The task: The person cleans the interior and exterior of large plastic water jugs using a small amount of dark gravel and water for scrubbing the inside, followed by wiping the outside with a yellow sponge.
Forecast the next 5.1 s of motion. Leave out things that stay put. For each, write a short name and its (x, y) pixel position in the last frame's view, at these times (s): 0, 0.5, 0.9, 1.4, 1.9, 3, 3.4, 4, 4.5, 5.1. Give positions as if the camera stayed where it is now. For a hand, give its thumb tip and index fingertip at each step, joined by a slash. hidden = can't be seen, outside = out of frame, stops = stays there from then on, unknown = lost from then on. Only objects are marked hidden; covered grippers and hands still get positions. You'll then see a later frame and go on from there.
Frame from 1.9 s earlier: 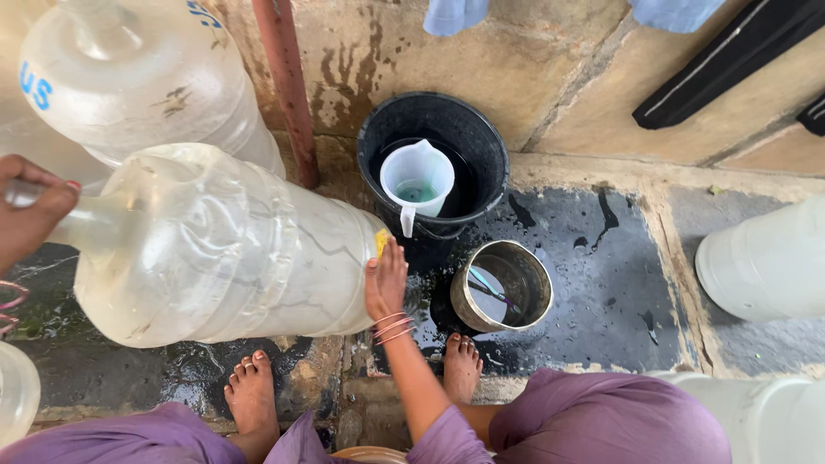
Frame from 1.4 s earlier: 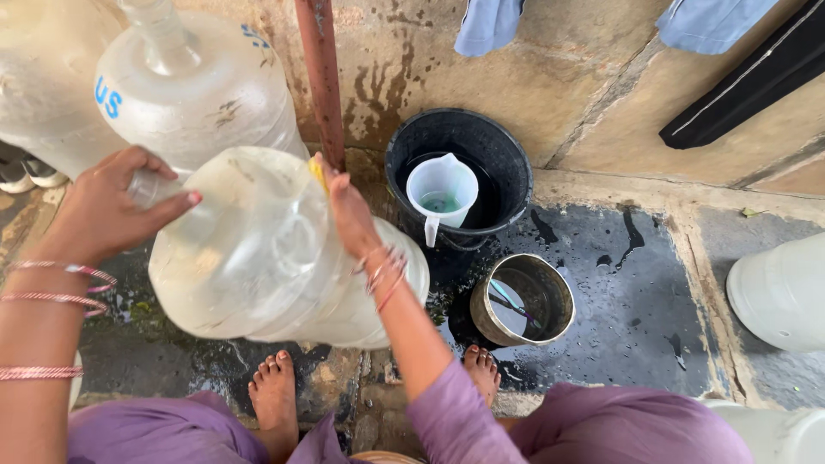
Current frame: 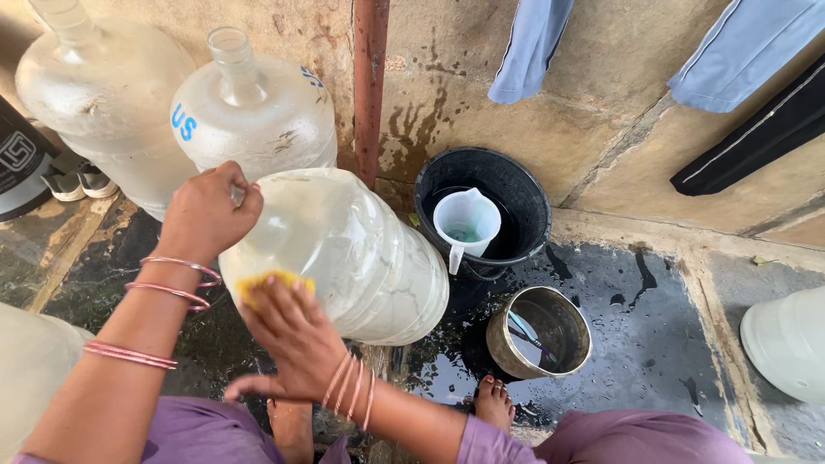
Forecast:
dented clear plastic water jug: (333, 258) (315, 265) (324, 262) (319, 260) (321, 266) (325, 265) (328, 261) (323, 263) (319, 274) (318, 270)
yellow sponge: (275, 286) (432, 276) (387, 261) (371, 234) (444, 316) (421, 260) (432, 270) (340, 232) (313, 199) (285, 227)
left hand: (255, 190)/(240, 191) (222, 201)/(207, 202) (234, 200)/(214, 204) (227, 198)/(214, 205) (227, 201)/(211, 210) (237, 223)/(197, 216) (244, 227)/(210, 201) (246, 216)/(216, 206) (246, 220)/(217, 210) (245, 212)/(217, 208)
right hand: (230, 388)/(259, 282) (419, 296)/(435, 271) (373, 313)/(391, 261) (374, 300)/(371, 238) (478, 303)/(436, 299) (411, 281)/(421, 258) (409, 286)/(435, 261) (322, 276)/(345, 229) (293, 223)/(307, 182) (213, 313)/(261, 228)

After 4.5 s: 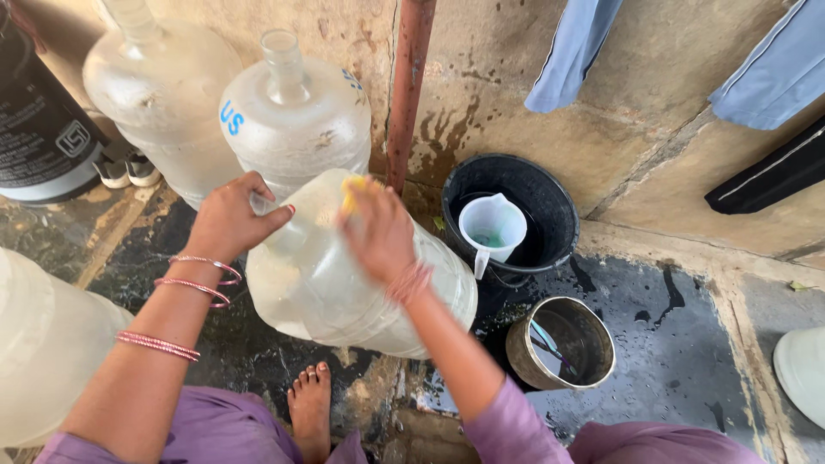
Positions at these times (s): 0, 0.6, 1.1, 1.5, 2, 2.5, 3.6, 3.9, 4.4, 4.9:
dented clear plastic water jug: (355, 268) (355, 263) (344, 259) (345, 251) (353, 249) (345, 254) (344, 248) (341, 254) (351, 258) (347, 258)
yellow sponge: (355, 195) (327, 220) (362, 245) (376, 266) (437, 258) (460, 290) (407, 248) (458, 268) (343, 213) (273, 293)
left hand: (290, 213)/(264, 202) (290, 205)/(264, 201) (280, 203)/(255, 197) (278, 203)/(251, 198) (280, 199)/(253, 199) (257, 204)/(237, 203) (251, 214)/(206, 207) (243, 218)/(208, 212) (270, 211)/(242, 194) (273, 209)/(245, 201)
right hand: (336, 217)/(350, 178) (258, 299)/(305, 220) (323, 296)/(355, 240) (344, 318)/(379, 264) (433, 275)/(444, 254) (433, 312)/(471, 289) (406, 273)/(417, 248) (445, 276)/(466, 263) (326, 252)/(341, 198) (252, 376)/(254, 299)

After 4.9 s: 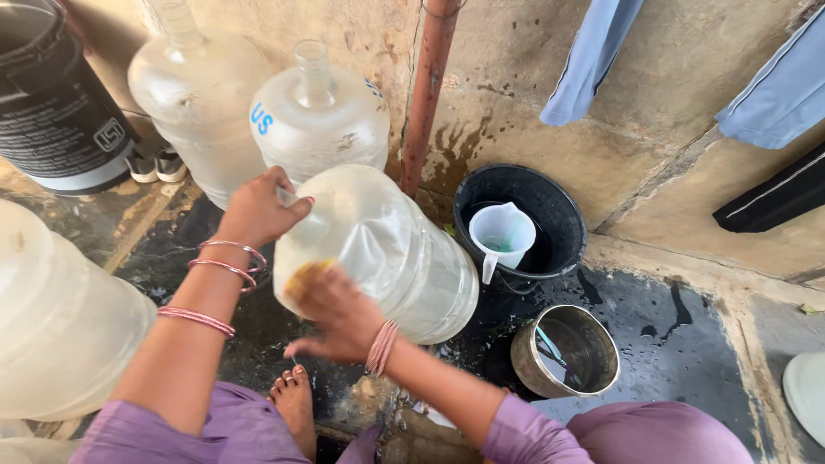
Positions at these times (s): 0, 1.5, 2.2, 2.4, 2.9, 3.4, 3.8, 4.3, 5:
dented clear plastic water jug: (374, 254) (361, 247) (366, 243) (361, 248) (376, 244) (369, 249) (353, 251) (365, 244) (367, 262)
yellow sponge: (307, 280) (380, 269) (382, 260) (426, 253) (428, 263) (416, 256) (469, 311) (432, 250) (383, 256)
left hand: (311, 204)/(285, 195) (288, 197)/(269, 196) (295, 198)/(274, 198) (293, 195)/(268, 199) (310, 211)/(280, 190) (297, 206)/(268, 196) (278, 213)/(270, 196) (296, 192)/(262, 179) (301, 184)/(287, 183)
right hand: (284, 354)/(289, 284) (349, 308)/(379, 257) (366, 294)/(398, 250) (423, 275)/(436, 246) (421, 285)/(439, 255) (416, 302)/(426, 257) (498, 293)/(461, 290) (427, 270)/(437, 251) (352, 309)/(378, 249)

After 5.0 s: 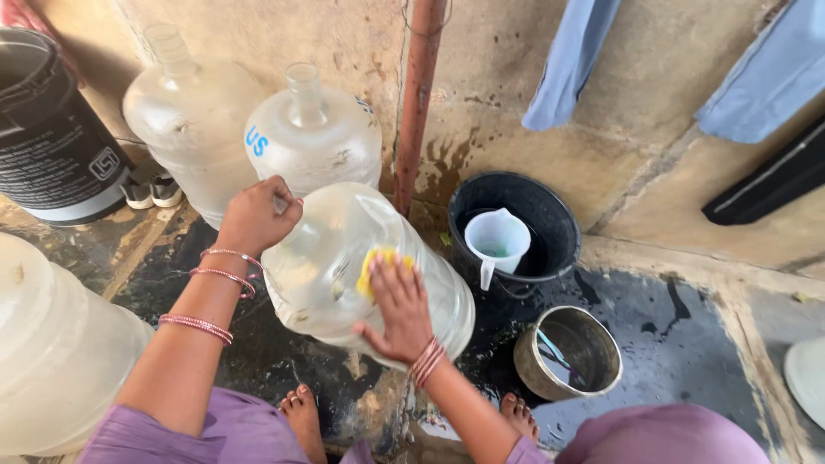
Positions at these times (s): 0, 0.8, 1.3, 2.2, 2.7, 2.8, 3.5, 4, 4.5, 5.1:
dented clear plastic water jug: (365, 276) (359, 273) (360, 273) (355, 261) (355, 263) (356, 261) (350, 271) (354, 262) (363, 270) (366, 267)
yellow sponge: (380, 269) (328, 287) (331, 238) (396, 271) (447, 274) (407, 271) (471, 309) (398, 263) (393, 256) (362, 303)
left hand: (299, 205)/(285, 204) (290, 198)/(281, 197) (300, 204)/(291, 201) (280, 205)/(267, 210) (274, 210)/(258, 217) (273, 211)/(257, 218) (260, 207)/(242, 211) (280, 217)/(245, 211) (299, 229)/(264, 208) (306, 225)/(274, 210)
right hand: (353, 322)/(375, 264) (311, 343)/(328, 276) (276, 310)/(314, 239) (382, 319)/(400, 270) (449, 279)/(451, 265) (406, 288)/(414, 259) (481, 298)/(460, 297) (392, 290)/(402, 256) (389, 292)/(406, 247) (335, 327)/(371, 285)

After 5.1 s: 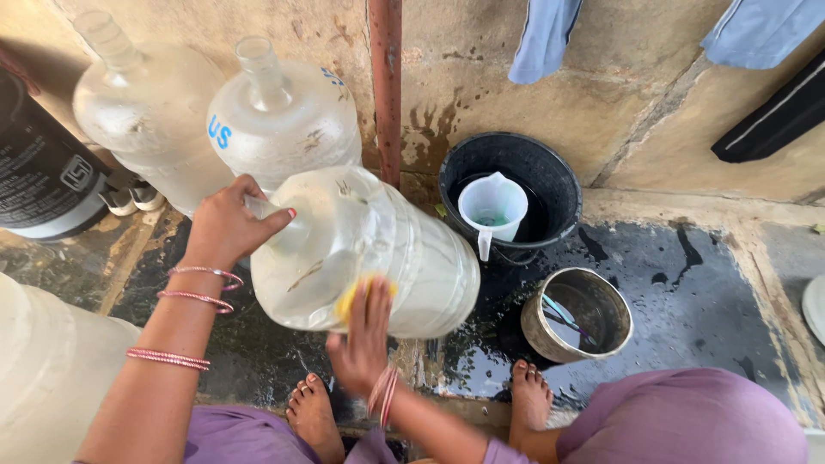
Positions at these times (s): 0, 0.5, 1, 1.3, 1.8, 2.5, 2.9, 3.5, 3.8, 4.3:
dented clear plastic water jug: (361, 255) (353, 251) (356, 246) (362, 249) (356, 252) (348, 246) (347, 258) (359, 240) (359, 239) (344, 281)
yellow sponge: (360, 295) (371, 297) (451, 235) (402, 243) (480, 270) (477, 280) (437, 241) (455, 257) (428, 272) (483, 265)
left hand: (290, 218)/(254, 206) (283, 214)/(245, 204) (278, 220)/(244, 208) (285, 224)/(253, 208) (260, 232)/(231, 220) (245, 228)/(219, 230) (241, 228)/(214, 237) (273, 200)/(245, 198) (284, 194)/(253, 193) (226, 245)/(206, 271)
right hand: (334, 324)/(368, 275) (357, 318)/(385, 275) (449, 236)/(449, 222) (420, 261)/(415, 224) (490, 259)/(474, 262) (506, 264)/(473, 260) (419, 259)/(433, 234) (440, 268)/(463, 252) (417, 290)/(437, 265) (463, 256)/(465, 262)

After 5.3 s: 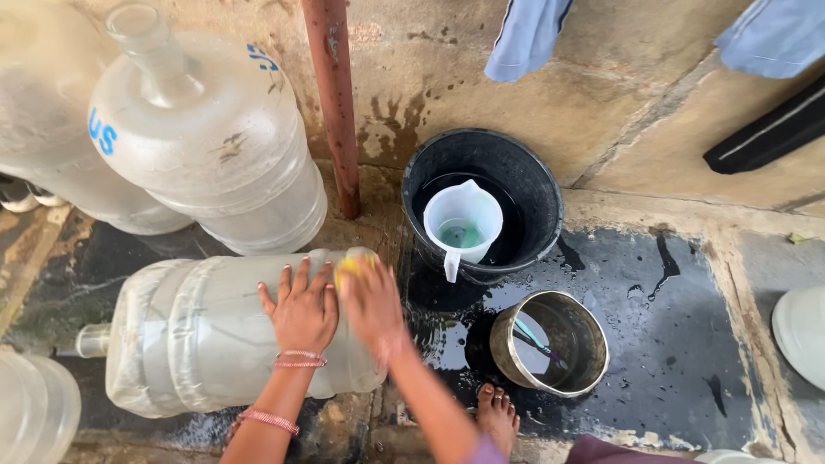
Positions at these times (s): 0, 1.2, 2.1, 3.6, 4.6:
dented clear plastic water jug: (242, 334) (254, 322) (245, 319) (281, 325) (277, 314)
yellow sponge: (353, 267) (392, 312) (390, 272) (263, 299) (416, 280)
left hand: (328, 285)/(327, 261) (333, 265)/(331, 245) (332, 262)/(329, 245) (215, 292)/(224, 273) (197, 322)/(144, 315)
right hand: (346, 296)/(345, 272) (410, 314)/(382, 307) (434, 271)/(382, 263) (247, 338)/(256, 300) (383, 298)/(420, 275)

